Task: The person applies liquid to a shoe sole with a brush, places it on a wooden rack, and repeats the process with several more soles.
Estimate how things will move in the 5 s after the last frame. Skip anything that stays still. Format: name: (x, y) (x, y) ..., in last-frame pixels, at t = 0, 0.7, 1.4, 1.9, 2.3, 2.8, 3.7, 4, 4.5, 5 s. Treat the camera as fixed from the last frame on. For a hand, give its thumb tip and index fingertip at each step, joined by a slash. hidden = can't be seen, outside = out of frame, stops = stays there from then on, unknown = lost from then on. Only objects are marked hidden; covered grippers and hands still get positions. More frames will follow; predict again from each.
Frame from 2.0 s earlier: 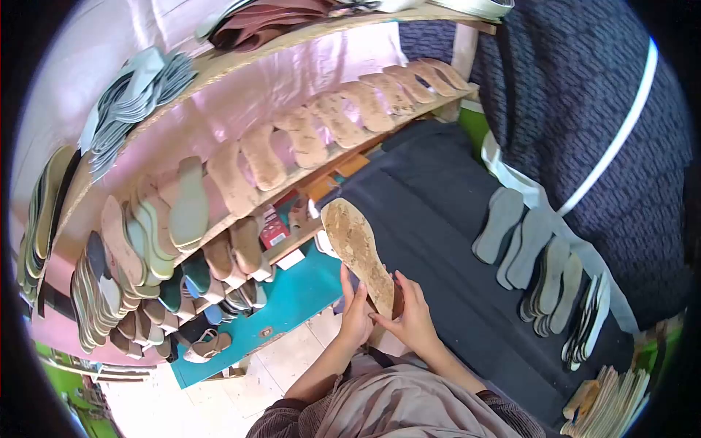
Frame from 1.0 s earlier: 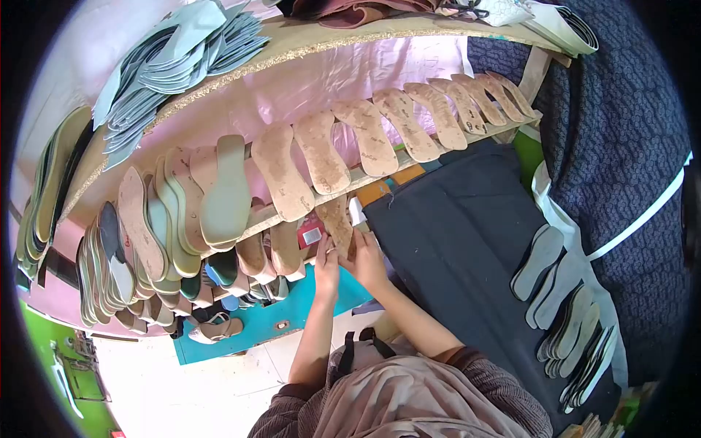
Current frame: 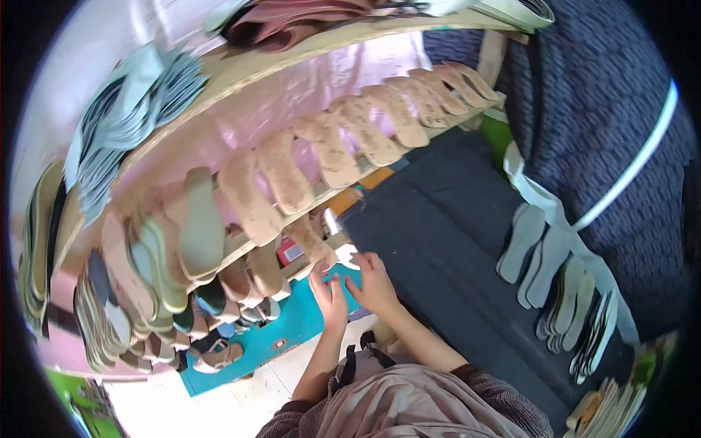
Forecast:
tan shoe sole with gray back: (550, 266) (550, 266) (550, 266) (550, 266) (550, 263) (586, 323) (579, 395) (579, 394) (571, 393) (576, 399)
blue-handled brush: hidden (581, 419) (581, 419) (581, 419) (581, 419) (581, 419) (581, 419) (589, 422) (589, 407) (605, 406)
left hand: (334, 276)/(322, 261) (542, 357)/(548, 348) (570, 396)/(574, 394) (546, 311)/(557, 296) (534, 301)/(543, 280) (554, 386)/(575, 363) (575, 394)/(575, 407) (575, 393)/(575, 406) (569, 392)/(571, 390) (575, 399)/(580, 392)
right hand: (348, 278)/(356, 254) (540, 385)/(548, 376) (570, 414)/(577, 408) (571, 385)/(577, 379) (562, 370)/(569, 362) (573, 389)/(593, 374) (573, 427)/(586, 421) (586, 432)/(597, 426) (581, 425)/(592, 420) (596, 421)/(606, 415)

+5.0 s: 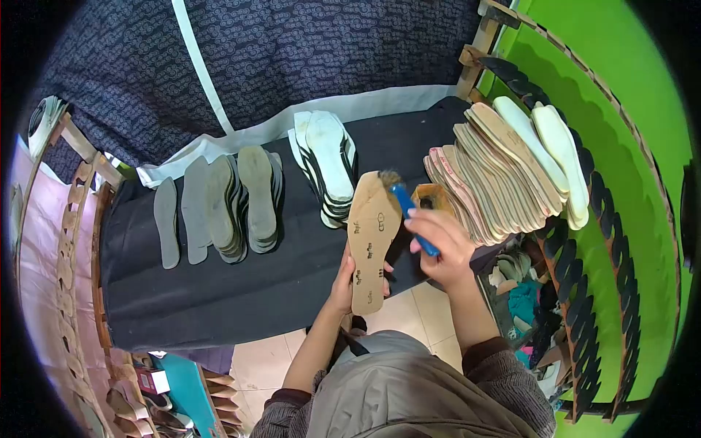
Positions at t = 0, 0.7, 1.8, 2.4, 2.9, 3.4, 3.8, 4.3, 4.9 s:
tan shoe sole with gray back: (370, 241) (366, 235) (364, 234) (357, 233) (358, 235) (361, 233) (361, 234) (359, 232) (344, 229)
blue-handled brush: (407, 208) (384, 233) (380, 258) (384, 254) (375, 240) (362, 237) (362, 243) (361, 252) (358, 272)
left hand: (349, 255)/(362, 233) (343, 253)/(357, 233) (342, 256)/(352, 233) (334, 253)/(343, 231) (336, 254)/(343, 231) (341, 258)/(345, 233) (342, 256)/(348, 232) (339, 257)/(344, 233) (328, 252)/(338, 230)
right hand: (411, 243)/(407, 226) (400, 265)/(390, 260) (402, 284)/(387, 277) (400, 279)/(392, 268) (380, 271)/(377, 261) (374, 270)/(366, 254) (379, 276)/(368, 262) (381, 286)/(368, 273) (379, 309)/(368, 294)

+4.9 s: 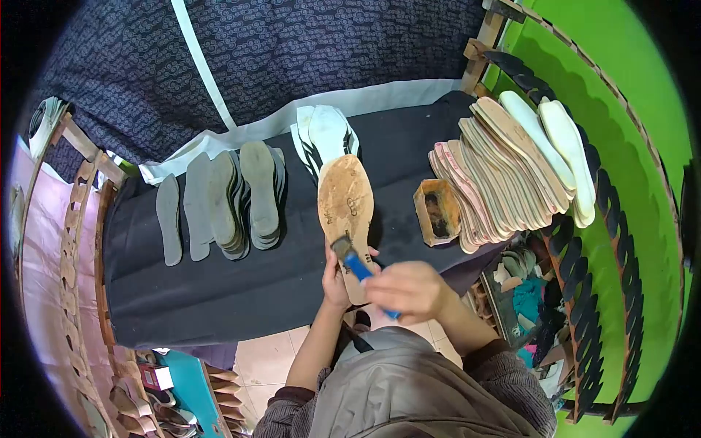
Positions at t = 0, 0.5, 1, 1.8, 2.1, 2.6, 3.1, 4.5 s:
tan shoe sole with gray back: (347, 226) (342, 227) (347, 226) (348, 226) (346, 226) (344, 226) (348, 228) (361, 230)
blue-handled brush: (360, 270) (358, 262) (455, 215) (398, 247) (364, 268) (383, 261) (396, 225) (400, 179)
right hand: (381, 308)/(371, 294) (383, 297)/(367, 287) (465, 215)/(466, 208) (405, 283)/(403, 269) (384, 297)/(373, 287) (397, 290)/(391, 280) (409, 255)/(406, 243) (418, 196)/(409, 182)

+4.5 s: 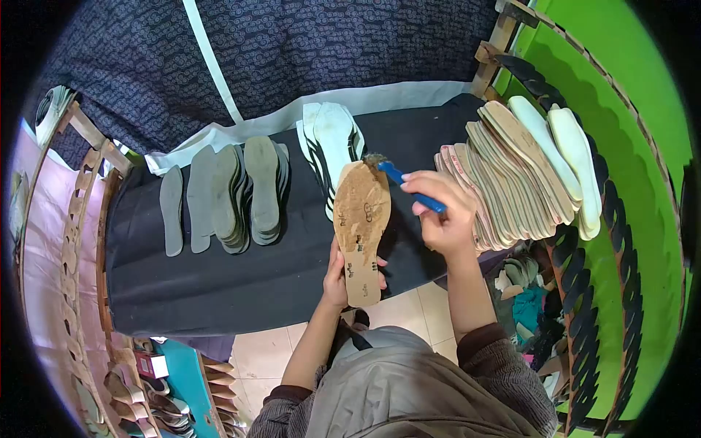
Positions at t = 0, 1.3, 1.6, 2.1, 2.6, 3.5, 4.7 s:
tan shoe sole with gray back: (361, 231) (363, 231) (357, 229) (338, 225) (338, 226) (341, 224) (333, 226)
blue-handled brush: (401, 182) (368, 222) (371, 232) (365, 285) (362, 269) (355, 274) (368, 262)
left hand: (336, 251)/(348, 226) (338, 251)/(346, 225) (336, 250)/(340, 225) (322, 248)/(343, 229) (321, 248)/(333, 226) (312, 250)/(353, 238) (309, 248)/(334, 227)
right hand: (419, 200)/(410, 186) (379, 251)/(377, 237) (384, 261)/(379, 250) (382, 311)/(372, 300) (377, 303)/(365, 290) (367, 304)/(362, 294) (380, 290)/(378, 278)

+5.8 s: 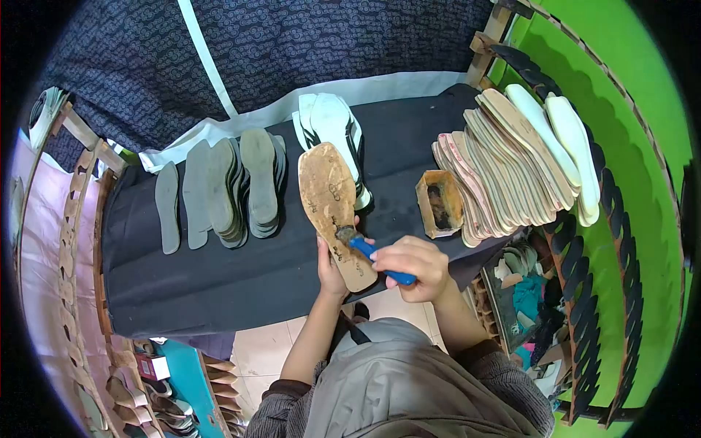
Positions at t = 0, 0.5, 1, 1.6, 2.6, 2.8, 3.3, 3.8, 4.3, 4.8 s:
blue-handled brush: (370, 252) (378, 219) (359, 251) (369, 259) (360, 286) (374, 294) (383, 273) (456, 211) (454, 208) (403, 280)
left hand: (314, 237)/(342, 215) (321, 237)/(354, 221) (320, 237)/(341, 213) (317, 234)/(340, 215) (306, 237)/(345, 223) (310, 237)/(338, 220) (306, 235)/(332, 215) (312, 234)/(325, 213) (316, 230)/(328, 209) (314, 230)/(331, 211)
right hand: (383, 274)/(380, 263) (389, 247)/(387, 239) (384, 274)/(368, 264) (386, 285)/(381, 274) (379, 308)/(370, 303) (386, 310)/(378, 304) (397, 296)/(388, 286) (468, 224)/(469, 212) (462, 214)/(460, 203) (415, 297)/(411, 286)

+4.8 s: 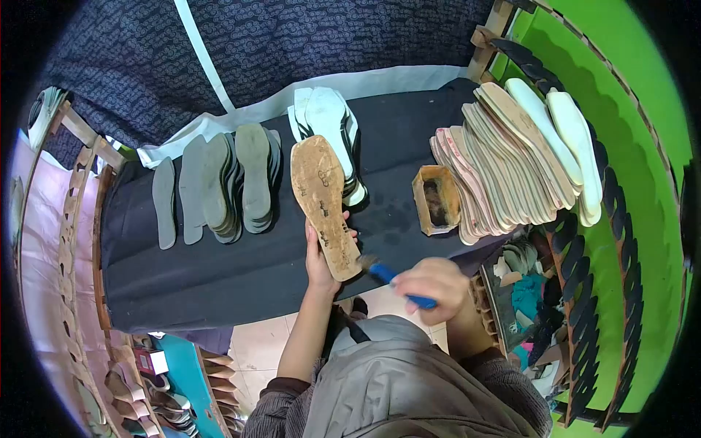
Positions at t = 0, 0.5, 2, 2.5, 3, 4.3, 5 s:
tan shoe sole with gray back: (323, 207) (322, 207) (306, 209) (307, 207) (319, 206) stops
blue-handled brush: (392, 279) (363, 283) (367, 294) (349, 278) (350, 277) (377, 273) (451, 207)
left hand: (306, 226)/(324, 206) (305, 227)/(321, 206) (296, 231)/(303, 209) (298, 230)/(305, 208) (305, 231)/(312, 207) (300, 228)/(326, 207) (301, 226)/(328, 207)
right hand: (405, 297)/(400, 286) (372, 299)/(366, 287) (376, 315)/(371, 305) (361, 304)/(355, 292) (361, 300)/(358, 288) (385, 291)/(384, 282) (463, 223)/(462, 210)

